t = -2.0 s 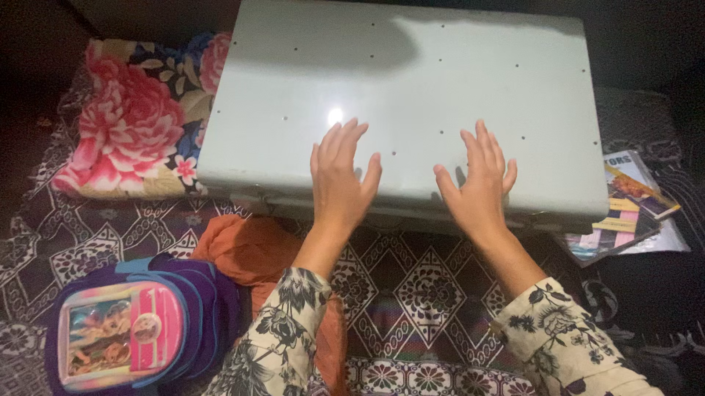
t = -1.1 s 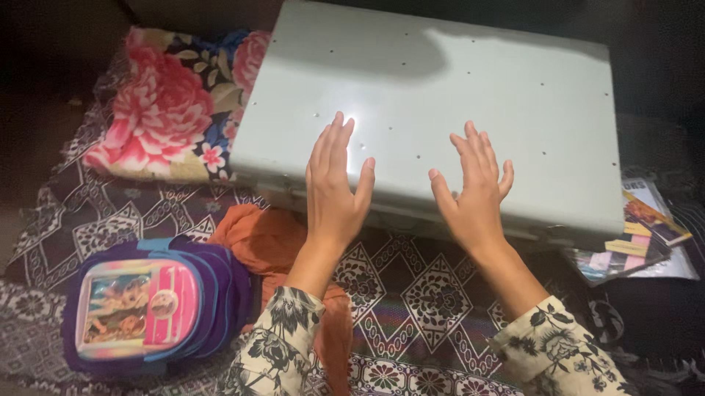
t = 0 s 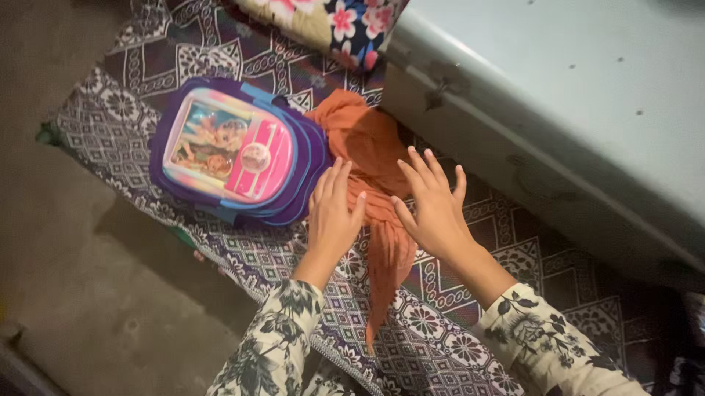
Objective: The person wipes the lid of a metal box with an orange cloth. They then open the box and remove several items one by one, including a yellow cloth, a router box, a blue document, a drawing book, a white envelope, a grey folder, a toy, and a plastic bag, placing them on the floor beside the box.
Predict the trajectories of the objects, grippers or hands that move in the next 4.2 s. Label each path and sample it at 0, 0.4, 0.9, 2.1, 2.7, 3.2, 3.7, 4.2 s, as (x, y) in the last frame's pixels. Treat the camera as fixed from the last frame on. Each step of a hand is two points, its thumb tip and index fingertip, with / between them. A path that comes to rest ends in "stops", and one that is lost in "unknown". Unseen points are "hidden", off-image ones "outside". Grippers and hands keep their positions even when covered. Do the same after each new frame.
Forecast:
orange cloth: (374, 176) (374, 176) (374, 176) (357, 190) (355, 194) (374, 201) (429, 168) (483, 209)
left hand: (362, 195)/(346, 163) (361, 225)/(347, 188) (355, 240)/(356, 192) (332, 210)/(328, 199) (362, 239)/(365, 220) (410, 198)/(400, 152) (387, 192)/(396, 170) (555, 191)/(554, 154)
right hand: (395, 202)/(403, 161) (386, 229)/(392, 192) (397, 236)/(404, 200) (400, 238)/(411, 197) (372, 243)/(372, 195) (413, 209)/(399, 198) (521, 151)/(504, 148) (487, 241)/(532, 174)

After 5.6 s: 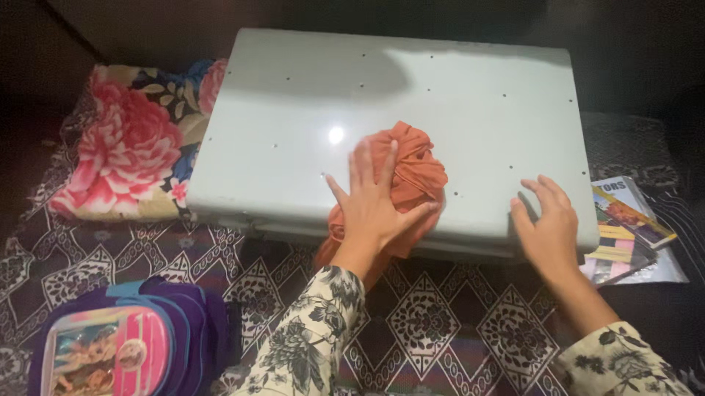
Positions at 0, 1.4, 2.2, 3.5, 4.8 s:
orange cloth: (394, 189) (365, 169) (563, 175) (549, 98) (450, 175)
left hand: (433, 210)/(395, 143) (384, 164)/(369, 135) (598, 200)/(597, 159) (595, 92)/(580, 55) (485, 186)/(466, 143)
right hand: (514, 201)/(524, 181) (546, 184)/(590, 164) (615, 176)/(662, 167) (600, 169)/(660, 161) (547, 210)/(594, 180)

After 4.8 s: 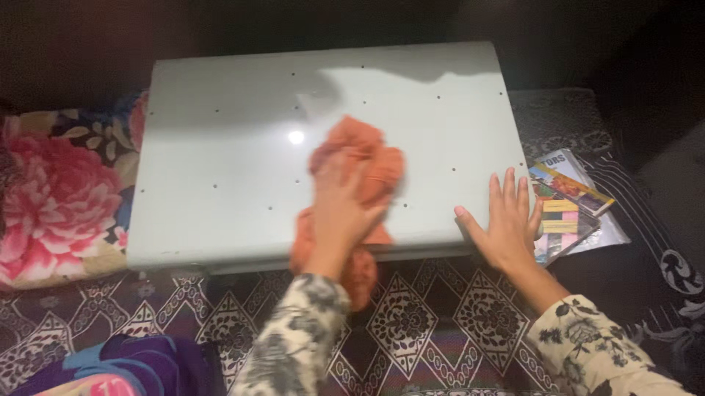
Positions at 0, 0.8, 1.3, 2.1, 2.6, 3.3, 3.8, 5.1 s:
orange cloth: (352, 192) (249, 198) (190, 214) (125, 201) (111, 203) (107, 185) (117, 95) (224, 154)
left hand: (389, 199)/(364, 157) (284, 189)/(256, 155) (213, 220)/(193, 180) (152, 179)/(112, 153) (143, 191)/(102, 161) (133, 163)/(91, 137) (148, 58)/(104, 28) (263, 136)/(253, 109)
right hand: (457, 213)/(498, 175) (407, 209)/(453, 170) (333, 193)/(369, 160) (299, 187)/(326, 151) (298, 181)/(324, 143) (289, 161)/(313, 128) (289, 163)/(325, 116) (309, 157)/(352, 111)

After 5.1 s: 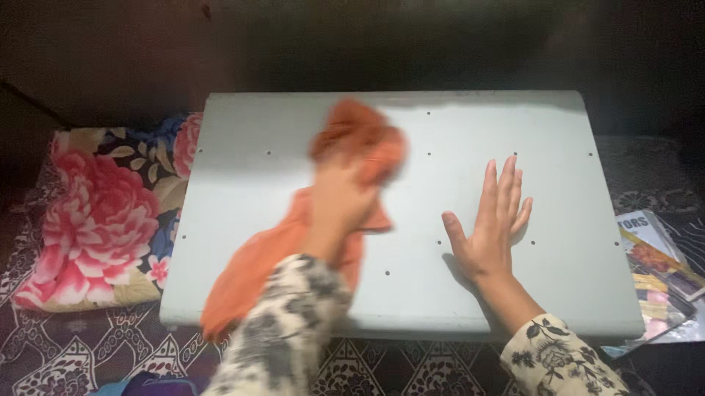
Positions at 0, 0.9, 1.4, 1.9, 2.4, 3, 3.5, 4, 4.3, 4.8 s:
orange cloth: (331, 198) (400, 230) (486, 240) (490, 236) (488, 261) (481, 179) (473, 118) (464, 114) (480, 124) (531, 214)
left hand: (374, 181)/(366, 152) (436, 219)/(430, 186) (477, 208)/(469, 183) (389, 229)/(397, 222) (515, 293)/(509, 229) (489, 185)/(483, 148) (489, 92)/(468, 79) (484, 86)/(459, 84) (509, 118)/(495, 90) (569, 221)/(561, 177)
right hand: (444, 214)/(493, 163) (441, 225)/(484, 173) (492, 315)/(507, 247) (591, 220)/(590, 196) (502, 289)/(501, 235) (491, 187)/(496, 147) (493, 96)/(494, 85) (489, 90)/(493, 98) (513, 123)/(518, 87) (566, 225)/(578, 178)

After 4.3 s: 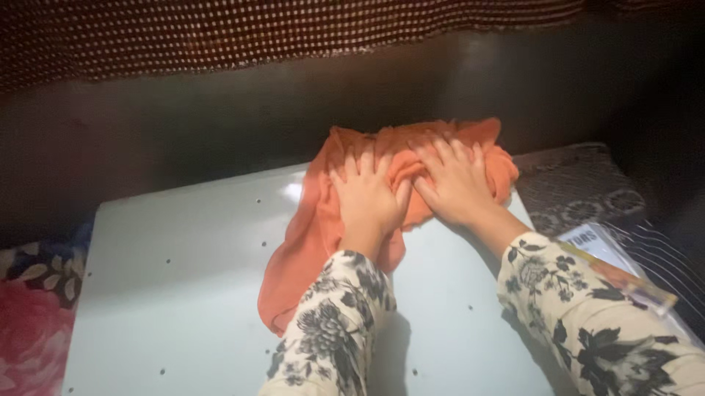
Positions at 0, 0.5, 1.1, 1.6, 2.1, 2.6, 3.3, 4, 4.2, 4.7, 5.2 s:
orange cloth: (386, 187) (448, 286) (472, 305) (445, 219) (422, 160) (418, 160) (437, 265) (349, 335) (318, 324) (274, 239) (246, 142)
left hand: (409, 180)/(391, 153) (485, 292)/(466, 243) (508, 324)/(485, 268) (469, 216)/(453, 177) (445, 141)/(426, 116) (438, 136)/(422, 128) (451, 266)/(435, 216) (359, 381)/(332, 307) (334, 360)/(306, 290) (284, 254)/(258, 200) (259, 148)/(239, 109)
right hand: (419, 181)/(416, 144) (489, 289)/(487, 237) (510, 318)/(513, 262) (475, 223)/(477, 178) (450, 154)/(459, 126) (449, 150)/(459, 135) (456, 270)/(459, 217) outside/(367, 327) outside/(331, 305) (290, 293)/(296, 221) (270, 188)/(270, 116)

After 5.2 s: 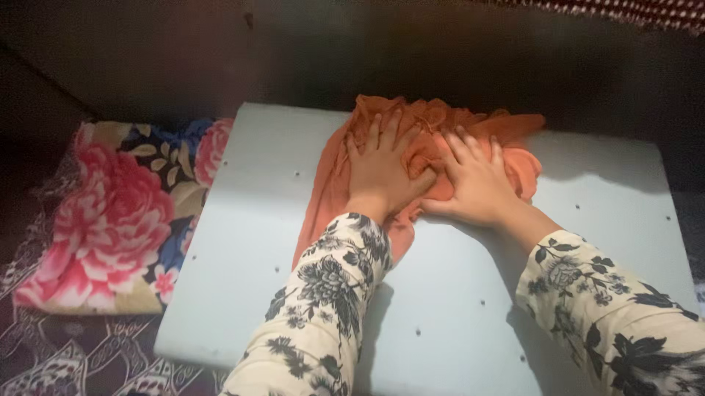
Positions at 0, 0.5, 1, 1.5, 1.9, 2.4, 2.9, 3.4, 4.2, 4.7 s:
orange cloth: (413, 160) (387, 156) (307, 248) (251, 288) (233, 235) (251, 137) (255, 118) (221, 170) (184, 309) outside
left hand: (430, 172)/(418, 127) (394, 159)/(382, 120) (311, 263)/(296, 219) (259, 310)/(221, 254) (245, 251)/(205, 201) (256, 147)/(220, 109) (249, 121)/(215, 84) (212, 187)/(157, 145) (144, 329)/(96, 296) outside
right hand: (422, 208)/(439, 137) (390, 195)/(409, 139) (317, 290)/(327, 222) (261, 342)/(261, 263) (251, 284)/(248, 212) (254, 185)/(266, 131) (253, 144)/(273, 88) (215, 219)/(229, 153) (186, 341)/(175, 306) outside

